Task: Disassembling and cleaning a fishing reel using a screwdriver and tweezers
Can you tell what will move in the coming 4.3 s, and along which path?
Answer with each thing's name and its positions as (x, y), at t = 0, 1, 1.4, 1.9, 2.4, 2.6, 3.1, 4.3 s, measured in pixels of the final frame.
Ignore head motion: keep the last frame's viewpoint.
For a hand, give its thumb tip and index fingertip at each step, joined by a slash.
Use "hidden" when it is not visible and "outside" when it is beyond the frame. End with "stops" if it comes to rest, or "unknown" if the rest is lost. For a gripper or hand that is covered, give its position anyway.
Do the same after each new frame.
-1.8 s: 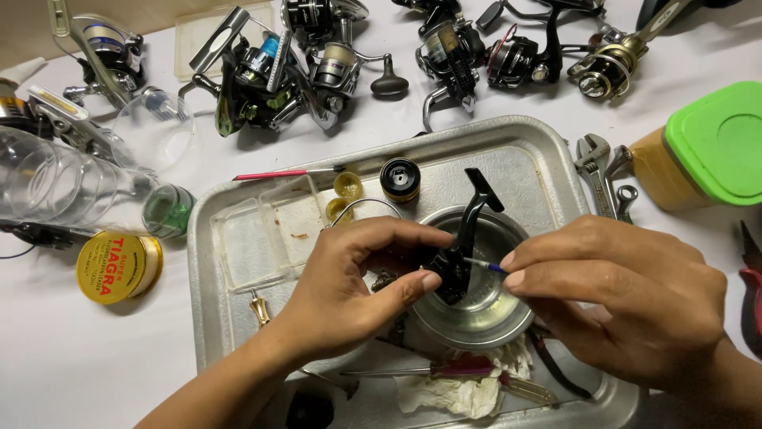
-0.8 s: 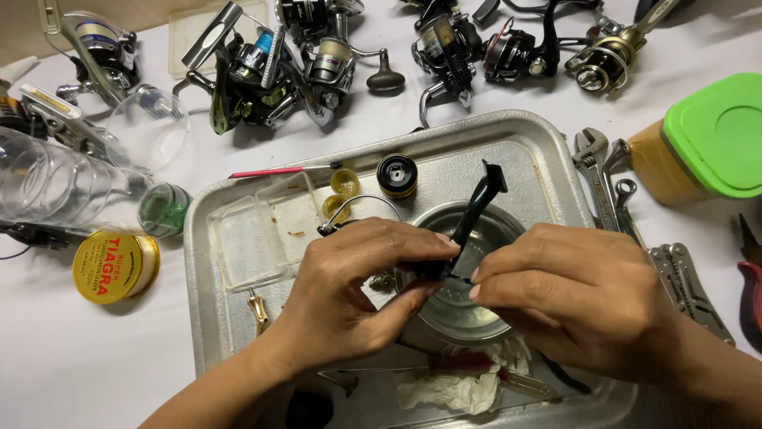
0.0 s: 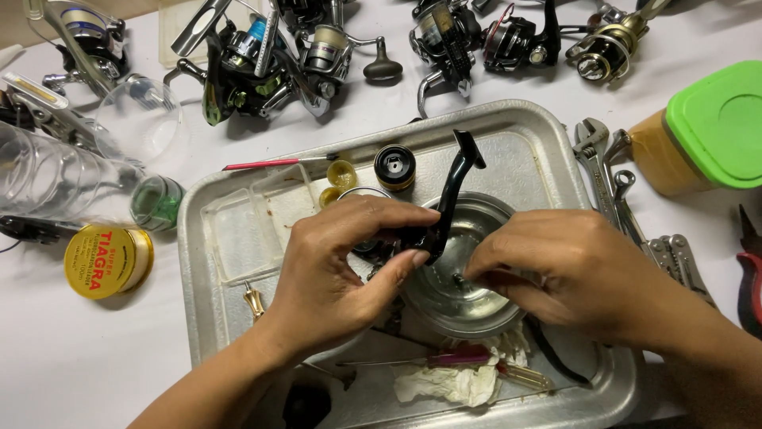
black fishing reel body: (433, 231) (447, 241) (448, 243) (449, 245) (451, 247) (452, 250) (454, 257) (455, 259)
blue-handled small paintbrush: (469, 276) (490, 278) (480, 271) (486, 276) (481, 281) (483, 261) (509, 262) (494, 255)
left hand: (426, 249)/(435, 221) (424, 255)/(431, 224) (425, 254)/(429, 221) (426, 256)/(430, 225) (423, 254)/(432, 224) (423, 253)/(432, 222) (424, 257)/(436, 226) (435, 264)/(446, 235)
right hand: (483, 277)/(473, 275) (503, 292)/(502, 281) (502, 287)/(492, 276) (504, 292)/(502, 281) (512, 299)/(499, 287) (513, 278)/(502, 271) (530, 282)/(539, 271) (508, 270)/(505, 260)

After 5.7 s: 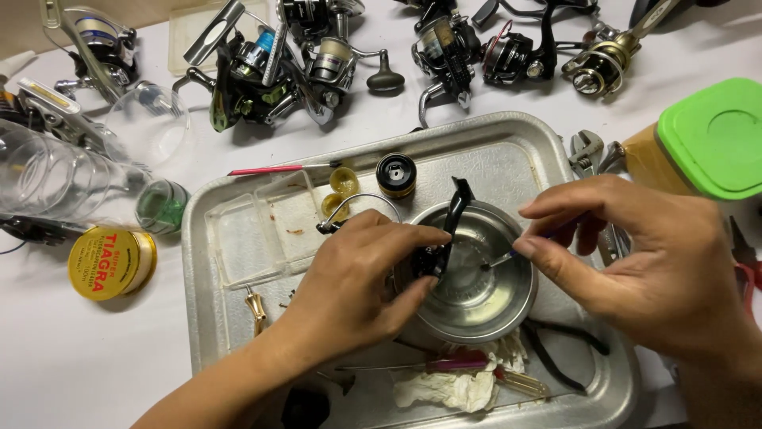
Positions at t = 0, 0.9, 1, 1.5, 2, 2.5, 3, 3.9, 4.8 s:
black fishing reel body: (436, 250) (470, 275) (470, 275) (470, 275) (470, 275) (470, 275) (470, 275) (470, 275) (461, 269)
blue-handled small paintbrush: (512, 254) (519, 271) (505, 272) (516, 258) (447, 245) (434, 258) (441, 253) (451, 245) (499, 255)
left hand: (433, 278)/(443, 241) (444, 268)/(483, 248) (450, 265)/(489, 246) (473, 294)/(489, 264) (476, 269)/(476, 263) (454, 279)/(454, 271) (463, 290)/(466, 282) (455, 271)/(459, 261) (418, 267)/(428, 267)
right hand: (514, 247)/(526, 218) (534, 280)/(534, 273) (517, 281)/(518, 278) (490, 277)/(504, 258) (511, 282)/(470, 256) (494, 299)/(450, 280) (516, 261)/(476, 240) (481, 277)/(480, 253) (495, 272)/(494, 252)

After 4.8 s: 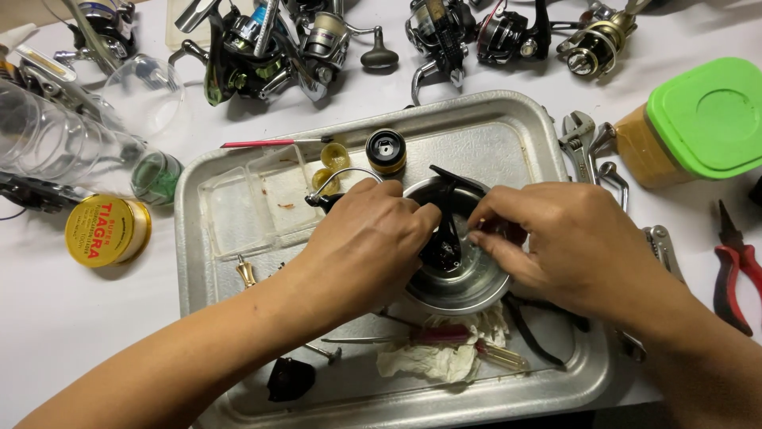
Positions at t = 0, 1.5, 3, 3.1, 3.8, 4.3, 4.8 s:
black fishing reel body: (443, 238) (422, 215) (434, 228) (434, 229) (411, 190) (424, 204) (434, 219)
blue-handled small paintbrush: (482, 226) (495, 220) (480, 219) (486, 210) (538, 197) (501, 225) (497, 234)
left hand: (403, 238)/(413, 238) (415, 244)/(418, 212) (397, 242)/(422, 239) (400, 242)/(420, 239) (399, 227)/(380, 192) (409, 235)/(399, 205) (414, 243)/(406, 214)
right hand: (478, 243)/(477, 223) (473, 225)/(489, 216) (473, 235)/(469, 227) (476, 225)/(474, 217) (529, 202)/(556, 183) (494, 238)/(518, 217) (486, 244)/(505, 226)

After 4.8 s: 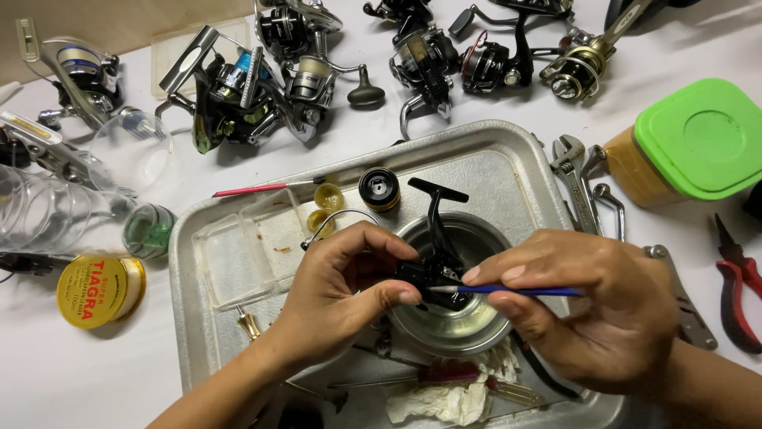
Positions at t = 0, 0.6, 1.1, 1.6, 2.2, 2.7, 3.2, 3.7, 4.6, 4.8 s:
black fishing reel body: (438, 269) (434, 260) (427, 256) (429, 260) (428, 264) (415, 253) (420, 257) (429, 268) stops
blue-handled small paintbrush: (506, 290) (498, 292) (486, 258) (542, 266) (502, 286) (488, 282) (483, 279) (506, 276) (500, 291) (484, 296)
left hand: (419, 291)/(408, 260) (416, 284)/(403, 257) (409, 292)/(389, 259) (418, 295)/(402, 265) (422, 298)/(403, 269) (408, 279)/(399, 250) (402, 281)/(393, 240) (411, 285)/(405, 246) (419, 291)/(410, 254) (424, 301)/(417, 261)
right hand: (496, 299)/(514, 282) (485, 305)/(502, 285) (468, 265)/(485, 259) (535, 273)/(555, 254) (481, 286)/(499, 279) (464, 291)/(479, 282) (466, 295)/(470, 281) (487, 287)/(498, 274) (469, 288)/(492, 287) (463, 306)/(476, 292)

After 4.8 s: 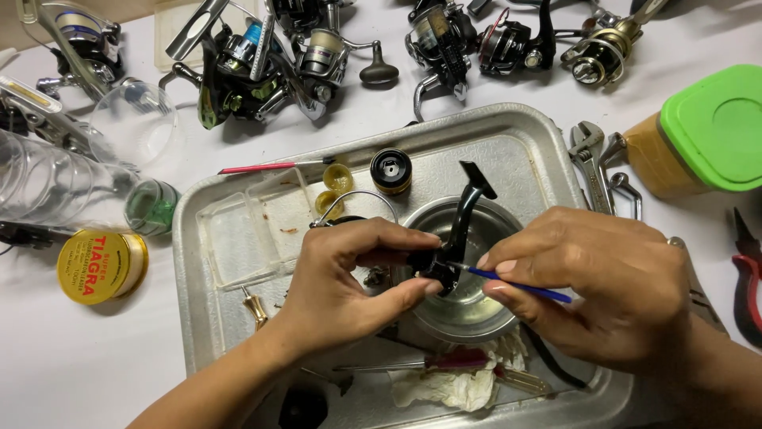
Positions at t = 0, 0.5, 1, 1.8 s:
blue-handled small paintbrush: (510, 281) (472, 252) (579, 286) (513, 306)
left hand: (441, 286)/(434, 245) (436, 272)/(442, 257) (426, 272)/(420, 233) (432, 277)/(410, 246)
right hand: (487, 290)/(500, 276) (483, 267)/(502, 267) (565, 297)/(576, 276) (490, 308)/(507, 299)

